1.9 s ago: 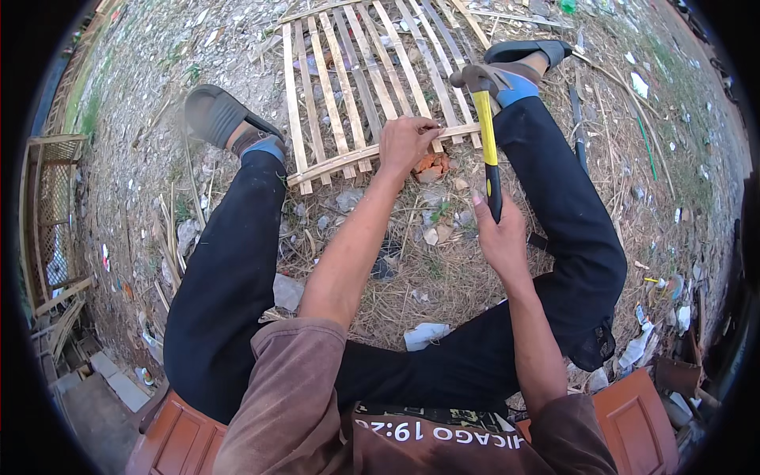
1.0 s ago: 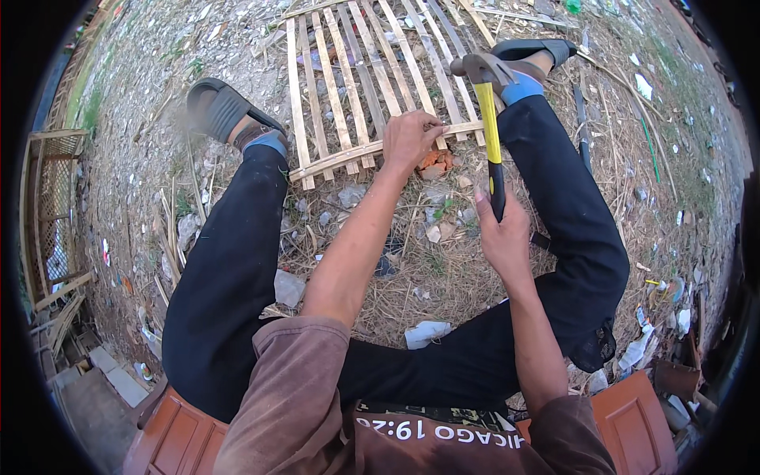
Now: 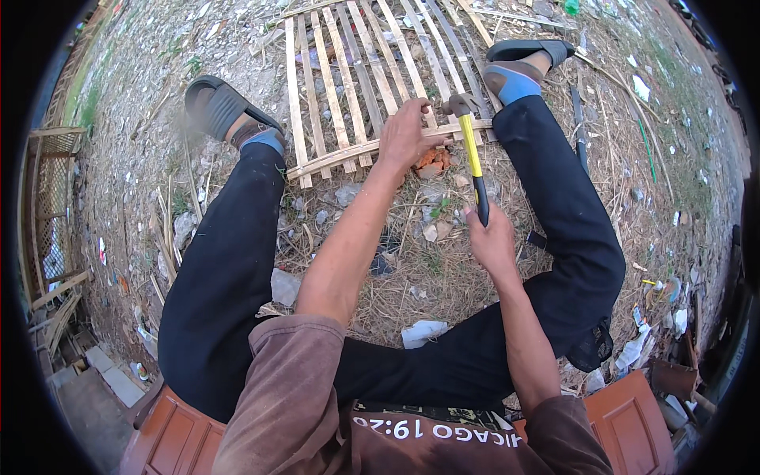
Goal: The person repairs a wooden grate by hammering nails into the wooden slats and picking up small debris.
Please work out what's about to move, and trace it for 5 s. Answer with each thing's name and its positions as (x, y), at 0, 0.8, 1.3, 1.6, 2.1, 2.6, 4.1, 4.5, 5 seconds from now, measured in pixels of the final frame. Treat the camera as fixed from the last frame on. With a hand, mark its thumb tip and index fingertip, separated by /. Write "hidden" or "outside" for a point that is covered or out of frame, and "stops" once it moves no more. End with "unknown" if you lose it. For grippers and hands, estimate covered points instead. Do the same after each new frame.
claw hammer with yellow and black handle: (474, 160) (519, 137) (491, 151) (524, 113) (492, 141) (568, 109) (528, 135) (594, 51) (551, 98)
left hand: (444, 141)/(425, 105) (381, 114)/(385, 102) (381, 116)/(386, 103) (377, 117)/(381, 108) (378, 117)/(383, 109) stops
right hand: (471, 207)/(477, 212) (487, 185)/(495, 205) (473, 203)/(481, 212) (495, 172)/(502, 189) (480, 203)/(486, 206) (513, 164)/(518, 185) (498, 187)/(505, 199) (519, 136)/(526, 157) (497, 178)/(505, 189)

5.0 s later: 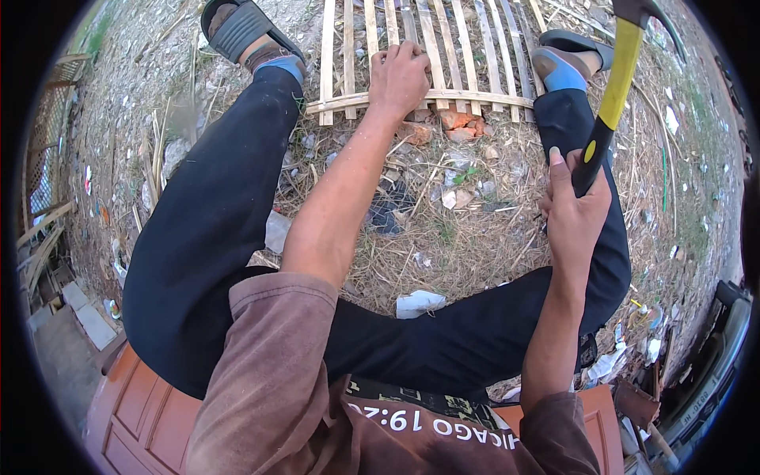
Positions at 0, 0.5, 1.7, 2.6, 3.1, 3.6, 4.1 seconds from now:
claw hammer with yellow and black handle: (613, 101) (704, 168) (554, 228) (562, 251) (562, 248) stops
slatted wooden grate: (424, 39) (424, 39) (428, 24) (459, 16) outside outside outside
left hand: (417, 69)/(423, 67) (423, 68)/(429, 62) (409, 103)/(406, 74) (361, 73)/(371, 52) (346, 7)/outside (351, 7)/outside (367, 1)/outside
right hand: (540, 161)/(544, 174) (586, 150)/(589, 166) (505, 265)/(512, 275) (509, 274)/(512, 282) (515, 269)/(512, 274) (509, 266)/(509, 275) (508, 266)/(507, 274)

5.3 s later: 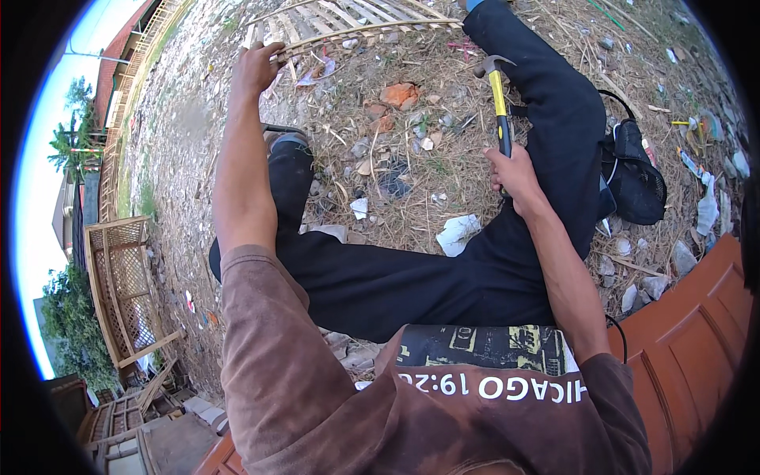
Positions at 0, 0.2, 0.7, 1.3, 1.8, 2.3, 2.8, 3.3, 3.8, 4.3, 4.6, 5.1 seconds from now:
claw hammer with yellow and black handle: (500, 104) (500, 104) (496, 106) (490, 109) (479, 91) (433, 66) (404, 95) (416, 94) (417, 100) (416, 110) (433, 93) (459, 105)
slatted wooden grate: (338, 14) (336, 13) (336, 13) (362, 16) (354, 18) (345, 24) (346, 0) (336, 3) (332, 6) (344, 12) (365, 25) (370, 54)
left hand: (280, 61)/(282, 45) (276, 54)/(279, 40) (277, 54)/(277, 38) (279, 34)/(279, 19) (273, 52)/(277, 35) (271, 71)/(280, 52) (274, 57)/(270, 43) (273, 61)/(268, 49) (270, 63)/(265, 51) (278, 75)/(274, 61) (305, 96)/(303, 79) (340, 133)/(343, 114)
right hand: (486, 151)/(494, 159) (487, 151)/(494, 158) (484, 152)/(493, 160) (482, 154)/(490, 161) (462, 122)/(470, 130) (416, 82)/(420, 91) (395, 127)/(406, 134) (407, 129)/(418, 134) (409, 136)/(419, 140) (407, 146)/(415, 150) (407, 136)/(415, 140) (428, 156)/(441, 161)

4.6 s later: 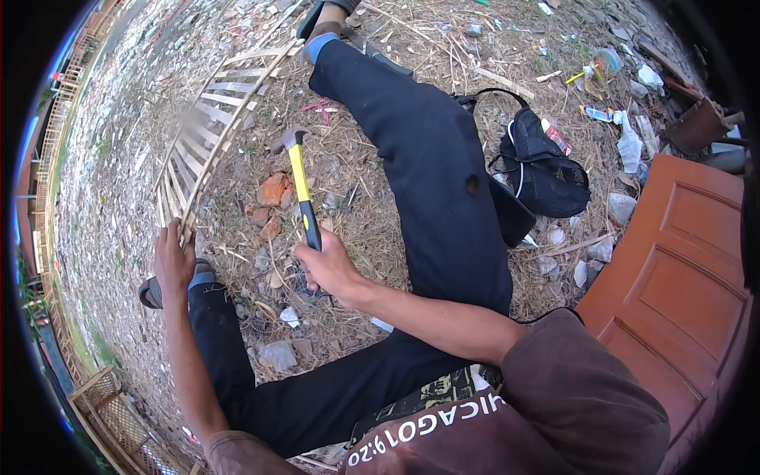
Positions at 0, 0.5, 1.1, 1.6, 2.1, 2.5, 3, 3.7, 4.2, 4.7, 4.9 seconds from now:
claw hammer with yellow and black handle: (302, 190) (332, 197) (344, 190) (340, 214) (324, 220) (316, 212) (309, 225) (325, 220) (334, 218) (330, 224) (326, 225)
slatted wooden grate: (214, 125) (229, 154) (223, 167) (220, 169) (214, 176) stops
left hand: (187, 237)/(177, 220) (236, 253)/(230, 234) (240, 259)/(236, 244) (233, 259)/(231, 243) (241, 265)/(229, 239) (248, 263)/(230, 237) (75, 322)/(66, 316) (263, 389)/(260, 389) (263, 381)/(259, 382) (253, 378)/(249, 379) (248, 380)/(244, 381)
right hand: (296, 250)/(306, 251) (324, 266)/(339, 264) (340, 251)/(353, 249) (345, 271)/(357, 268) (334, 278)/(346, 274) (336, 259)/(342, 257) (331, 261)/(338, 258) (340, 272)/(350, 268) (344, 269)/(354, 266) (338, 275)/(349, 273) (338, 276)/(349, 274)

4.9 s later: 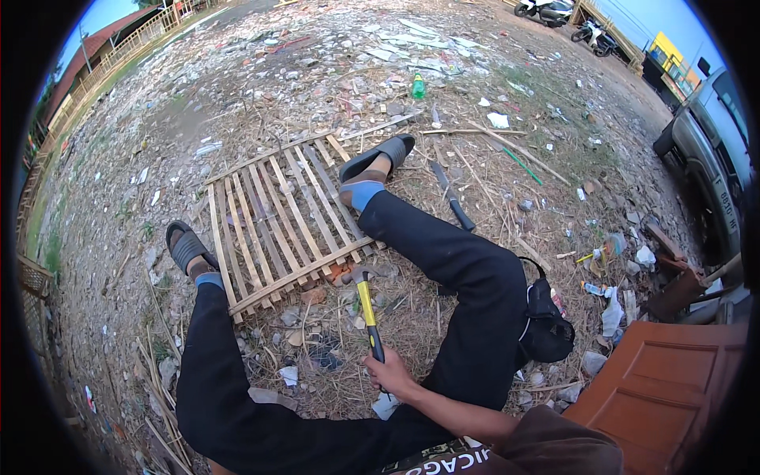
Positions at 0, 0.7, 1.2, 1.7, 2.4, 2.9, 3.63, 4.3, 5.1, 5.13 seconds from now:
claw hammer with yellow and black handle: (369, 316) (376, 306) (406, 284) (385, 293) (363, 275) (375, 268) (368, 261) (370, 247) (378, 240) (378, 246)
small metal nail: hidden (126, 291) (330, 241) (339, 248) (333, 250) (350, 242) (346, 245) (336, 251) (343, 249) (344, 248)
left hand: (189, 402)/(185, 399) (128, 302)/(125, 293) (332, 242)/(327, 242) (335, 250)/(331, 249) (338, 251)/(328, 237) (344, 249)/(332, 229) (346, 249)/(329, 226) (336, 254)/(318, 232) (341, 252)/(321, 230) (343, 251)/(322, 229)
right hand: (361, 359)/(371, 361) (367, 350)/(376, 350) (397, 327)/(406, 329) (383, 335)/(391, 337) (373, 312)/(380, 318) (377, 310)/(385, 315) (374, 296)/(385, 301) (369, 290)/(377, 300) (373, 287)/(382, 296) (375, 287)/(383, 296)

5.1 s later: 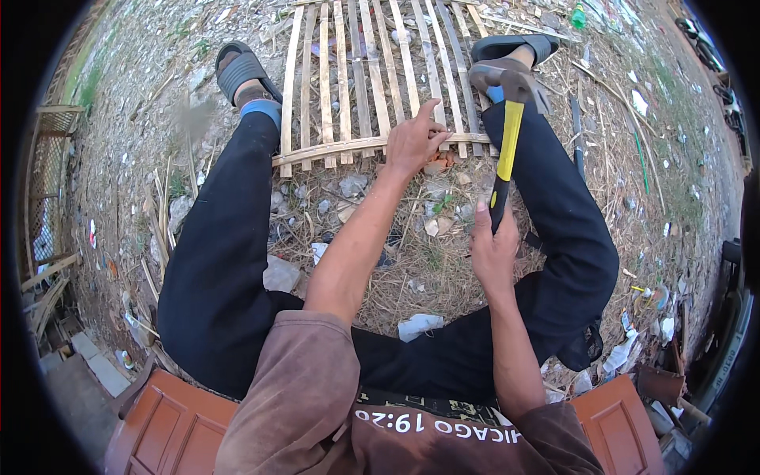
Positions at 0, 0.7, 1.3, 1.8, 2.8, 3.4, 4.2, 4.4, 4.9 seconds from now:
claw hammer with yellow and black handle: (506, 159) (473, 156) (489, 166) (467, 171) (491, 146) (597, 49) (507, 114) (656, 90) (525, 137)
small metal nail: (450, 133) (439, 134) (466, 130) hidden hidden hidden hidden hidden hidden
left hand: (447, 135)/(434, 100) (435, 136)/(425, 101) (463, 132)/(454, 100) (425, 134)/(425, 107) (344, 104)/(338, 92) stops
right hand: (481, 204)/(480, 216) (464, 206)/(473, 214) (486, 210)/(492, 219) (466, 215)/(474, 219) (486, 198)/(496, 209) (518, 129)/(536, 158) (497, 185)/(506, 190) (546, 140)/(553, 155) (492, 200)/(495, 205)

